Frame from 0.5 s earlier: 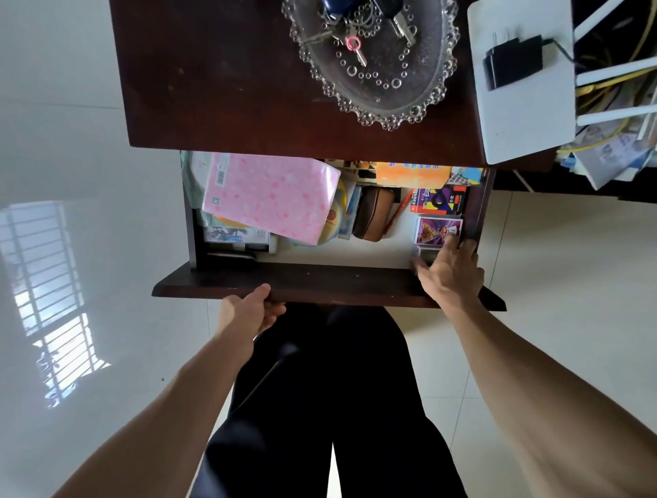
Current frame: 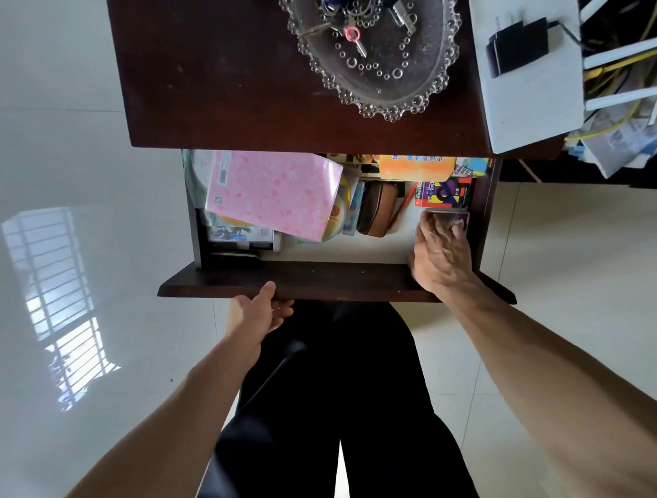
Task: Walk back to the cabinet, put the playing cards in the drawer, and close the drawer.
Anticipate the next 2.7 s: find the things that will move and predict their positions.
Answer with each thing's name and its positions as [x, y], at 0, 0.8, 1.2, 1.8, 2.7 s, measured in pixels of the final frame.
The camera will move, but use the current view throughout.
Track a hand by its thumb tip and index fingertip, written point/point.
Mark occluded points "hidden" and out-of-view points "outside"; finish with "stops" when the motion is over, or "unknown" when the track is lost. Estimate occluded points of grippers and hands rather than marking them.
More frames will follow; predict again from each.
dark wooden drawer: [337, 280] [337, 280] [341, 283] [342, 250] [348, 171]
left hand: [271, 283]/[279, 299] [254, 293]/[252, 291] [245, 291]/[232, 283] [245, 261]/[236, 249] [223, 176]/[234, 179]
right hand: [417, 254]/[425, 221] [422, 296]/[415, 315] [420, 294]/[419, 291] [426, 266]/[424, 260] [467, 187]/[454, 183]

